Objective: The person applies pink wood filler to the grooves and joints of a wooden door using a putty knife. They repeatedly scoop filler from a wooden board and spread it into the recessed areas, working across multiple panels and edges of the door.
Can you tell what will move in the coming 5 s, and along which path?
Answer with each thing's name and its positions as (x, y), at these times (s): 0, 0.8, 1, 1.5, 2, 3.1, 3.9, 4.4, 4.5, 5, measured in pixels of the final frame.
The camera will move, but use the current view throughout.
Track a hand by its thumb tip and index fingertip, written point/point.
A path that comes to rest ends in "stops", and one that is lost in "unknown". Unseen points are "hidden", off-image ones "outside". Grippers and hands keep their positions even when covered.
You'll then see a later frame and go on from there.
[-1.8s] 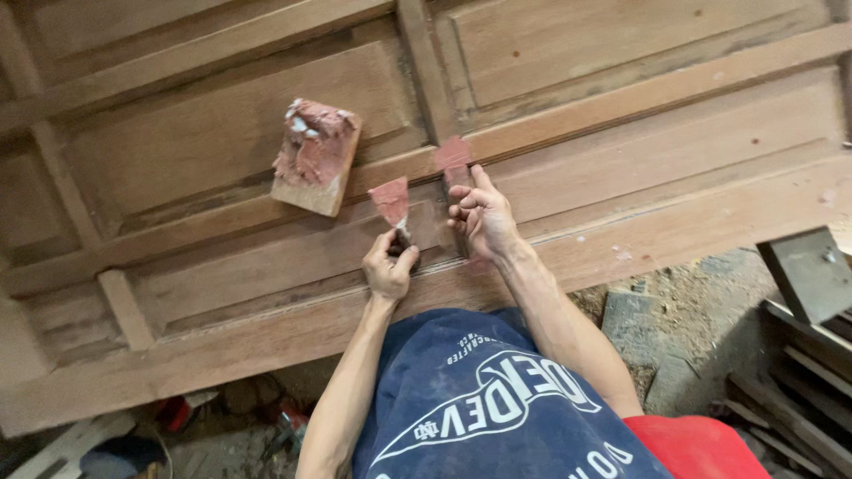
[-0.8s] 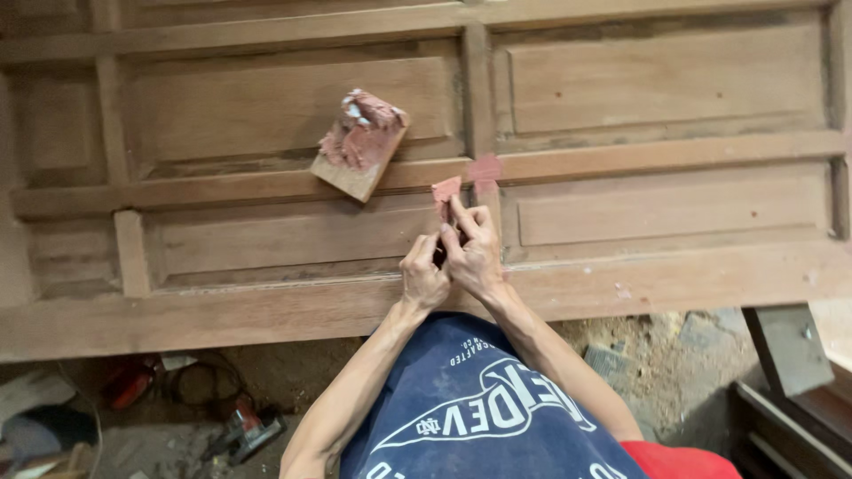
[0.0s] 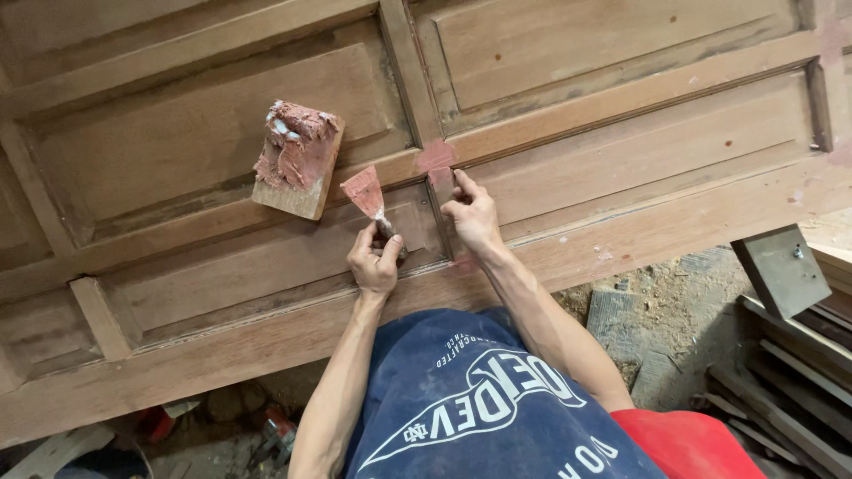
putty knife with dark handle: (377, 214) (384, 214) (385, 215) (410, 211) (456, 186) (464, 188) (488, 194) (453, 198) (454, 194) (464, 209)
left hand: (396, 236)/(384, 222) (401, 236)/(387, 220) (400, 237)/(387, 221) (423, 241)/(416, 219) (396, 246)/(392, 239) (397, 251)/(388, 239) (393, 254)/(390, 245) (391, 250)/(384, 241) stops
right hand: (445, 208)/(456, 171) (440, 208)/(454, 164) (448, 200)/(454, 167) (436, 213)/(439, 177) (480, 197)/(445, 168) (475, 202)/(461, 170) (488, 215)/(494, 188) (450, 215)/(445, 190) (452, 210)/(447, 186) (458, 213)/(449, 201)

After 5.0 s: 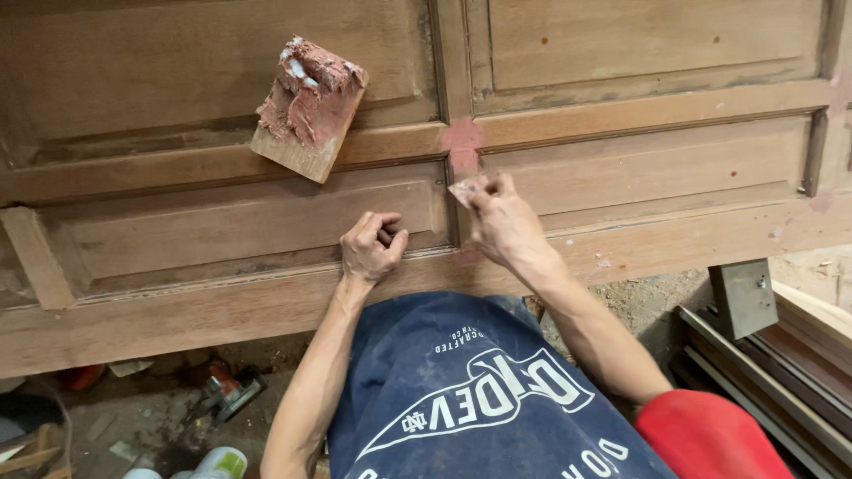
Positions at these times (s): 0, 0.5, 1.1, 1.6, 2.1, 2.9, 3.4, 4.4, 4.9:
putty knife with dark handle: (479, 200) (509, 151) (476, 177) (473, 192) (545, 158) (467, 206) (463, 206) (499, 259) (478, 272)
small wooden board with pink filler: (310, 110) (310, 110) (310, 110) (310, 110) (310, 110) (310, 110) (310, 110) (310, 110) (307, 137)
left hand: (402, 230)/(396, 218) (402, 230)/(396, 218) (403, 228)/(397, 217) (403, 228)/(396, 217) (401, 230)/(395, 217) (401, 230)/(394, 219) (402, 229)/(396, 217) (342, 175)/(255, 129) (329, 193)/(258, 161)
right hand: (472, 203)/(465, 188) (497, 162)/(486, 153) (471, 187)/(457, 157) (477, 208)/(453, 174) (539, 177)/(518, 158) (473, 199)/(480, 156) (466, 200)/(476, 155) (500, 273)/(497, 239) (469, 287)/(472, 259)

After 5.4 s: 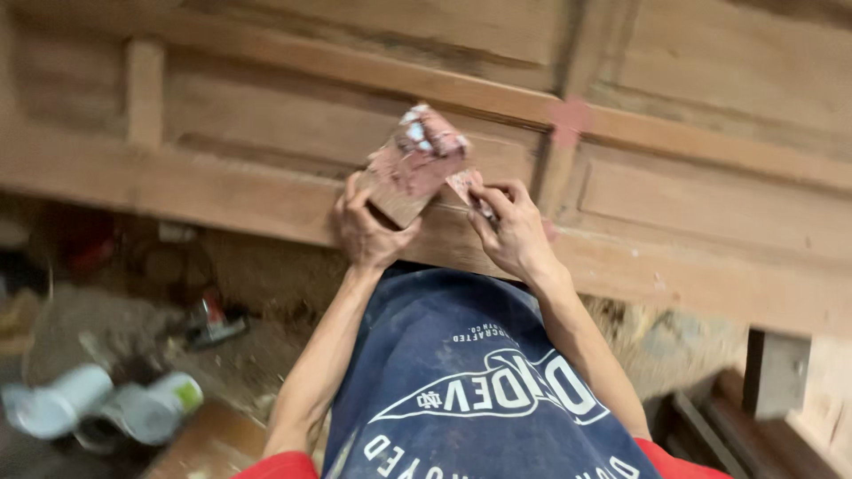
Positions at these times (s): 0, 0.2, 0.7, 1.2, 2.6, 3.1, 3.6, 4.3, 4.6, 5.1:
putty knife with dark handle: (478, 201) (445, 191) (463, 199) (204, 187) (134, 164) (132, 169) (7, 83) (31, 99) (120, 117) (166, 98)
small wooden board with pink filler: (413, 166) (407, 173) (390, 166) (34, 82) (6, 61) outside outside outside outside outside
left hand: (418, 213)/(370, 182) (421, 211)/(361, 187) (400, 208)/(344, 184) (65, 122)/(19, 110) (59, 121)/outside (54, 122)/outside (51, 121)/outside (53, 122)/outside (52, 121)/outside outside
right hand: (477, 218)/(478, 192) (443, 207)/(436, 187) (455, 197)/(448, 182) (202, 201)/(206, 180) (135, 186)/(125, 161) (137, 198)/(126, 174) (8, 94)/outside (21, 104)/(28, 85) (109, 112)/(118, 94) (158, 85)/(174, 69)

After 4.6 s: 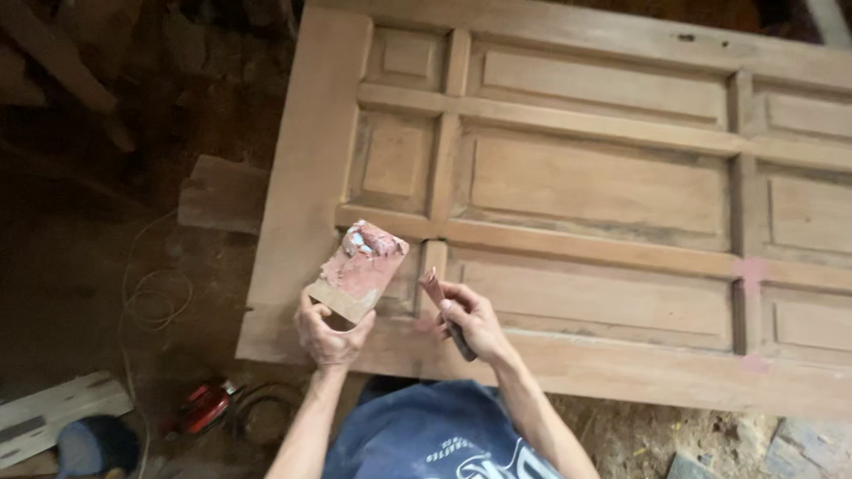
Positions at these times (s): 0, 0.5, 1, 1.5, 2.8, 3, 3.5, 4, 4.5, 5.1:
putty knife with dark handle: (443, 306) (465, 286) (434, 248) (397, 192) (439, 264) (442, 253) (409, 180) (420, 183) (432, 213) (443, 266)
small wooden board with pink filler: (358, 271) (384, 181) (386, 170) stops
left hand: (373, 312)/(329, 306) (386, 213)/(350, 180) (384, 213)/(352, 187) stops
right hand: (444, 304)/(435, 288) (464, 278)/(465, 263) (430, 255)/(433, 234) (393, 215)/(390, 180) (431, 291)/(434, 261) (435, 258)/(433, 244) (408, 189)/(404, 175) (411, 189)/(403, 182) (433, 223)/(429, 210) (440, 282)/(438, 264)

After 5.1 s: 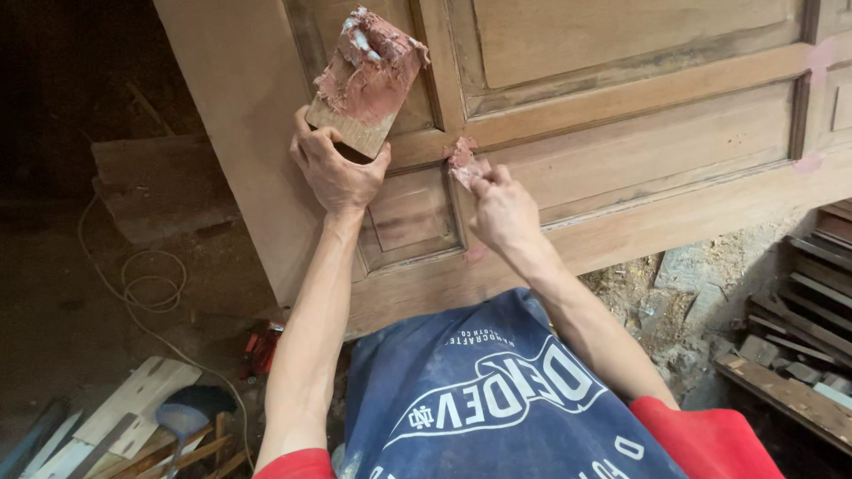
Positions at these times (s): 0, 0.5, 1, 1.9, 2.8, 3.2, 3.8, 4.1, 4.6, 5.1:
putty knife with dark handle: (477, 184) (472, 169) (474, 169) (473, 153) (473, 183) (483, 150) (469, 177) (480, 181) (474, 176) (482, 150)
right hand: (480, 205)/(470, 182) (473, 203)/(462, 161) (492, 185)/(458, 166) (470, 160)/(462, 148) (474, 198)/(459, 176) (467, 162)/(456, 152) (477, 205)/(464, 166) (475, 202)/(467, 175) (475, 209)/(462, 185) (477, 164)/(452, 156)

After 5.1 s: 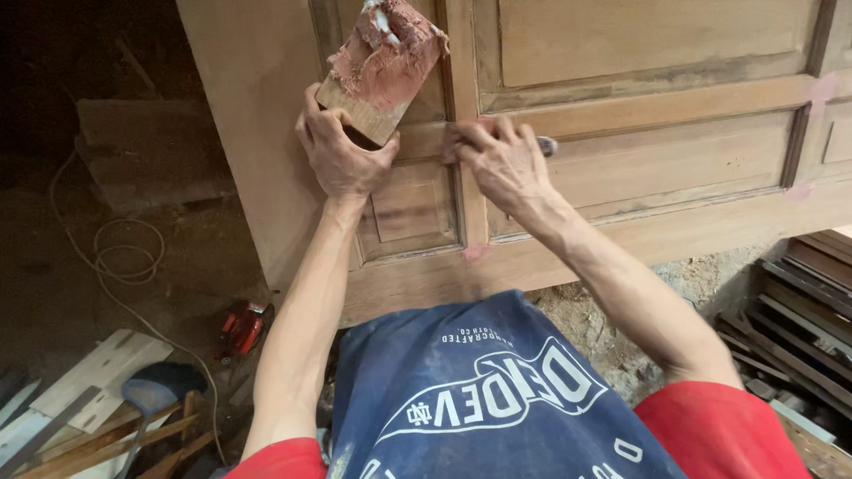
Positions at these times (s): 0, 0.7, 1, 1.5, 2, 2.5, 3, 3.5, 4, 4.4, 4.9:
putty knife with dark handle: (493, 145) (503, 198) (443, 196) (386, 176) (398, 174) (405, 171) (408, 173) (487, 217) (556, 286) (533, 291) (563, 310)
left hand: (394, 132)/(345, 112) (415, 167)/(368, 140) (452, 235)/(449, 227) (403, 205)/(396, 196) (410, 204)/(403, 194) (412, 204)/(406, 193) (413, 205)/(405, 192) (480, 264)/(474, 253) (480, 277)/(472, 275) (475, 289)/(464, 285) (483, 288)/(470, 287)
right hand: (486, 160)/(461, 149) (510, 195)/(512, 172) (460, 194)/(466, 174) (454, 181)/(479, 151) (488, 180)/(487, 163) (454, 202)/(463, 154) (449, 207)/(457, 165) (491, 221)/(491, 205) (546, 294)/(569, 276) (524, 315)/(533, 294) (564, 320)/(566, 310)

